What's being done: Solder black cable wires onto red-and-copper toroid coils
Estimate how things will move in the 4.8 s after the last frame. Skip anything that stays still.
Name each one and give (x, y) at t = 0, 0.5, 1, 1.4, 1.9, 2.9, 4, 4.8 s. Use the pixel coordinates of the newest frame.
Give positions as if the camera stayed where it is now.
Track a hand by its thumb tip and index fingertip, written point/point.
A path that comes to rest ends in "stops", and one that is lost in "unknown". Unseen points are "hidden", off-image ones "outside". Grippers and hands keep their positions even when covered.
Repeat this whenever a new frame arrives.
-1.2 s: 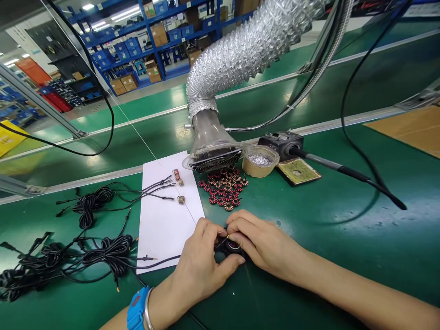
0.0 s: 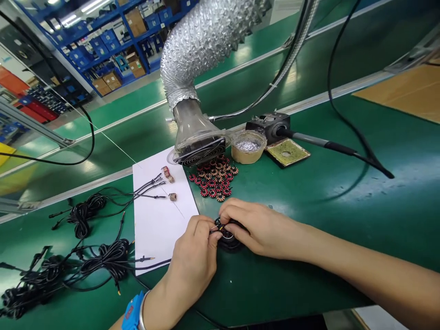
black cable with stripped wire ends: (214, 230) (215, 237) (218, 241) (214, 238) (220, 235) (216, 237) (211, 237) (207, 243)
round black fixture with toroid coil: (228, 237) (229, 235) (231, 235) (230, 233) (230, 234) (230, 235) (232, 237) (235, 231)
left hand: (213, 231)/(218, 232) (214, 236)/(219, 237) (215, 242)/(222, 241) (213, 238)/(219, 239) (213, 234)/(218, 238) (215, 236)/(220, 237) (216, 238)/(219, 241) (220, 242)/(219, 239)
right hand: (231, 224)/(226, 227) (240, 235)/(229, 229) (238, 239)/(231, 230) (236, 242)/(231, 230) (237, 230)/(230, 231) (231, 226)/(229, 232) (245, 263)/(215, 230) (242, 239)/(215, 219)

